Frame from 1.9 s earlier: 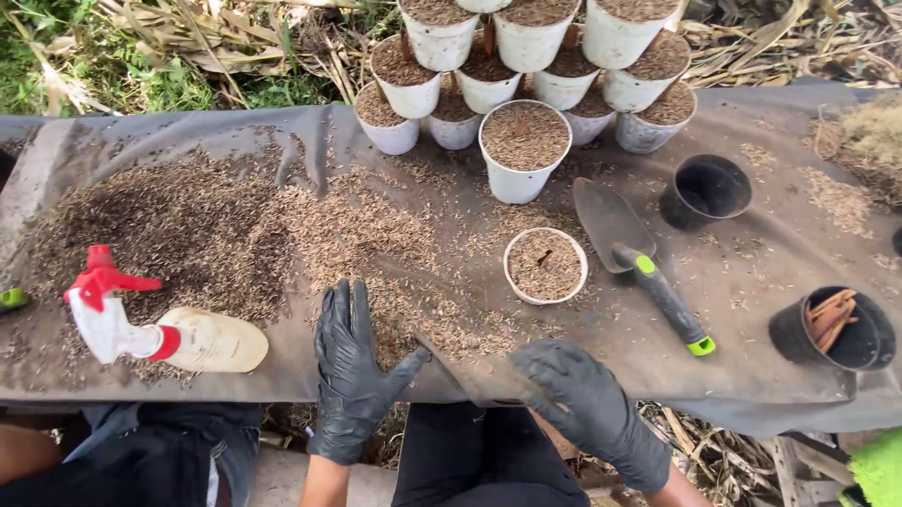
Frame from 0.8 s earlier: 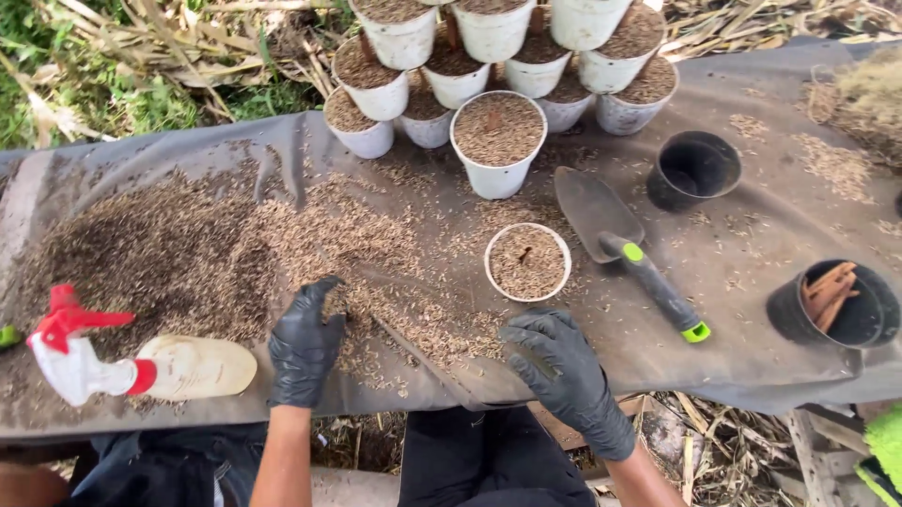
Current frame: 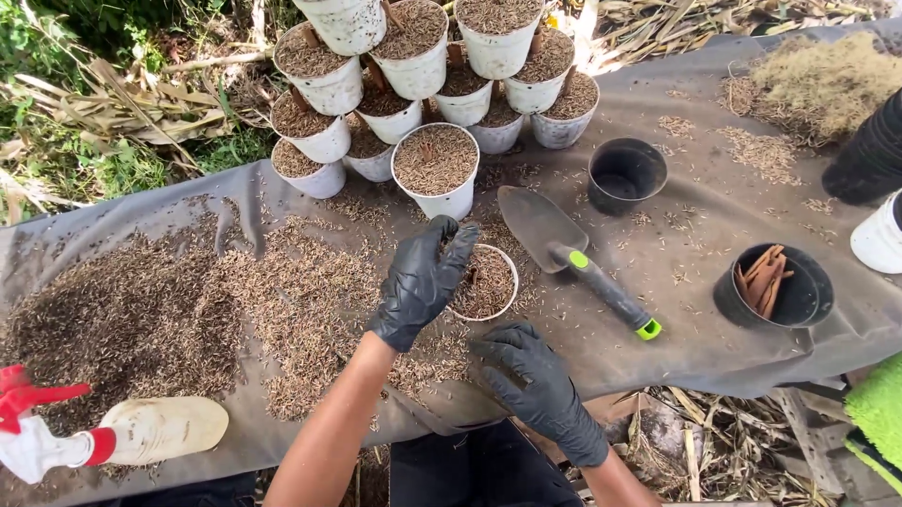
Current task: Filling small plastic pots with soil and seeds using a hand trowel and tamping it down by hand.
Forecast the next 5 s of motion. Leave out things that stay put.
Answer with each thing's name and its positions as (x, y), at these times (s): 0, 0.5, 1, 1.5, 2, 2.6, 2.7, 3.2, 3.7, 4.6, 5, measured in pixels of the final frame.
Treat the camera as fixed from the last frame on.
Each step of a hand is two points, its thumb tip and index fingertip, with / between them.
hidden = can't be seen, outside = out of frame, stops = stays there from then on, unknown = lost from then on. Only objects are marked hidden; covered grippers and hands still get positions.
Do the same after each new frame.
left hand: (471, 231)/(467, 231) (441, 255)/(447, 227) (485, 313)/(457, 254) (494, 311)/(448, 260) (452, 312)/(391, 260) (464, 320)/(441, 263) (464, 320)/(442, 266) (474, 330)/(445, 278) (497, 333)/(445, 246) (485, 323)/(462, 245) (481, 322)/(457, 253)
right hand: (475, 368)/(470, 345) (482, 366)/(473, 349) (486, 363)/(477, 353) (560, 341)/(519, 346) (542, 341)/(518, 338) (532, 334)/(518, 329) (522, 337)/(510, 327) (473, 302)/(468, 241) (472, 321)/(467, 247) (479, 326)/(471, 256) (473, 331)/(468, 257)

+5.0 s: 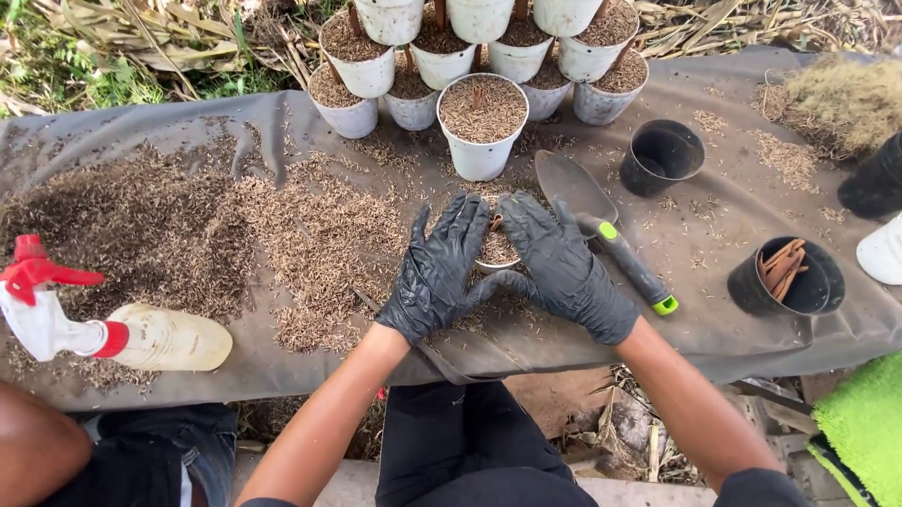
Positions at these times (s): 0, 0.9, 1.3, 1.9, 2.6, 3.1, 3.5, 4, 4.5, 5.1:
left hand: (507, 277)/(494, 205) (504, 280)/(494, 210) (502, 279)/(487, 219) (504, 277)/(485, 215) (513, 279)/(490, 199) (505, 292)/(495, 212) (500, 295)/(487, 207) (508, 288)/(492, 198) (503, 293)/(490, 208) (513, 291)/(489, 222)
right hand: (494, 287)/(499, 214) (500, 276)/(490, 214) (488, 267)/(503, 200) (499, 282)/(510, 216) (494, 277)/(495, 213) (506, 281)/(497, 241) (499, 281)/(494, 243) (495, 276)/(498, 204) (499, 278)/(497, 214) (491, 294)/(500, 226)

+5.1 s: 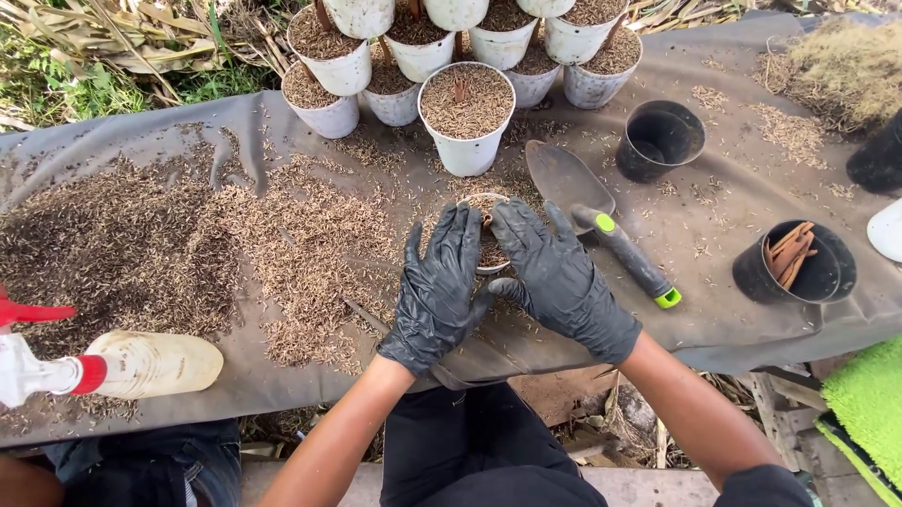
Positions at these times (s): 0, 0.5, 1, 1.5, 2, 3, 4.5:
left hand: (509, 291)/(480, 221) (505, 273)/(472, 190) (510, 278)/(486, 196) (500, 271)/(474, 198) (499, 284)/(473, 208) (506, 290)/(463, 209) (515, 271)/(456, 181)
right hand: (486, 295)/(492, 223) (487, 275)/(483, 199) (486, 289)/(484, 206) (491, 272)/(489, 197) (487, 292)/(489, 216) (485, 288)/(489, 206) (494, 267)/(518, 190)

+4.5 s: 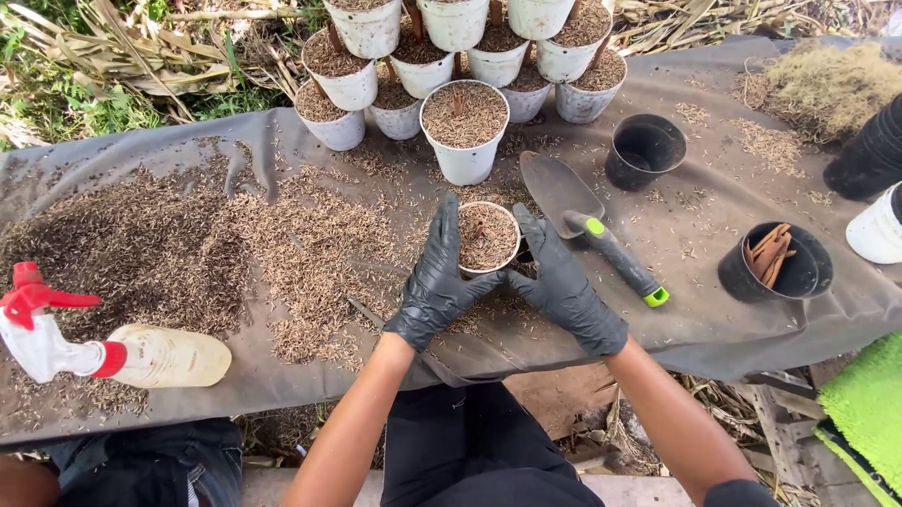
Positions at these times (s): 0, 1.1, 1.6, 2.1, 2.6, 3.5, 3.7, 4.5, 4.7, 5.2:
small white plastic pot filled with soil: (483, 238) outside outside outside outside outside outside hidden hidden hidden
small black plastic pot: (645, 151) (645, 151) (645, 151) (645, 151) (645, 151) (645, 151) (642, 152) (416, 230) (406, 224) (403, 229)
left hand: (510, 273)/(455, 190) outside outside outside outside (423, 242)/(414, 204) (409, 299)/(397, 259) (380, 327)/(372, 298) (360, 328)/(346, 292) (412, 276)/(340, 196)
right hand: (491, 271)/(512, 198) outside outside outside outside (604, 177)/(640, 105) (604, 179)/(650, 112) (406, 269)/(398, 186) (400, 261)/(390, 181) (558, 264)/(568, 219)

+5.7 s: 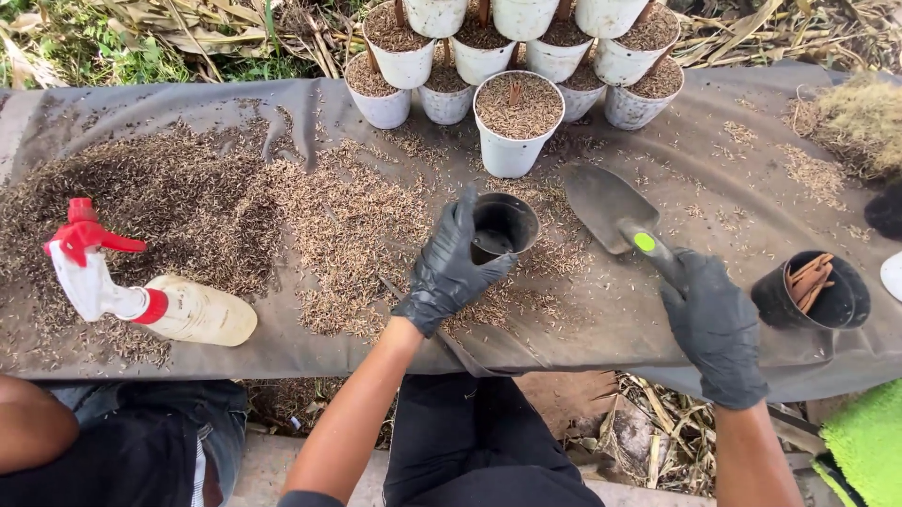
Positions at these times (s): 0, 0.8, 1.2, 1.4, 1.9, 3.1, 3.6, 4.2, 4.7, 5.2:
small black plastic pot: (499, 231) (490, 205) stops
hand trowel with grey and green handle: (641, 241) (582, 321) (482, 278) (467, 285) (496, 297) (573, 325) (446, 249) (450, 252) (368, 208) (288, 221)
left hand: (515, 261)/(471, 183) (332, 183)/(345, 172) (291, 164)/(287, 157) (264, 162)/(201, 139) (279, 175)/(245, 187) (437, 154)/(455, 145) (292, 171)/(270, 172) (268, 176)/(224, 173) (257, 186)/(231, 176) (257, 211)/(205, 222)
right hand: (663, 283)/(679, 257) (623, 363)/(613, 329) (510, 321)/(483, 282) (503, 333)/(488, 294) (533, 343)/(523, 296) (614, 377)/(615, 335) (486, 291)/(470, 253) (504, 290)/(490, 260) (404, 245)/(383, 213) (295, 224)/(308, 242)

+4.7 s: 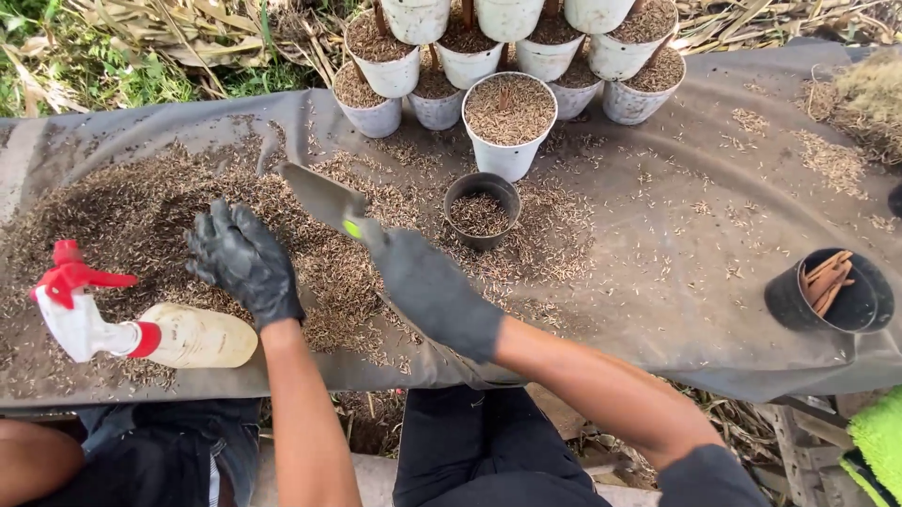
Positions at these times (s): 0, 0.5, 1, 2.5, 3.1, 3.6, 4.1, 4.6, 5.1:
hand trowel with grey and green handle: (352, 225) (275, 242) (302, 253) (569, 175) (493, 202) (291, 181) (295, 251) (336, 245) (462, 210)
left hand: (243, 207)/(219, 198) (248, 230)/(198, 243) (229, 241)/(184, 248) (506, 239)/(453, 165) (341, 241)/(284, 207) (285, 260)/(229, 256) (237, 229)/(215, 219) (162, 312)/(163, 234) (286, 262)/(253, 234)
right hand: (391, 262)/(368, 230) (279, 246)/(297, 261) (342, 287)/(321, 261) (603, 166)/(597, 154) (573, 234)/(508, 200) (311, 198)/(321, 197) (333, 280)/(337, 275) (392, 242)/(373, 241) (549, 231)/(538, 212)

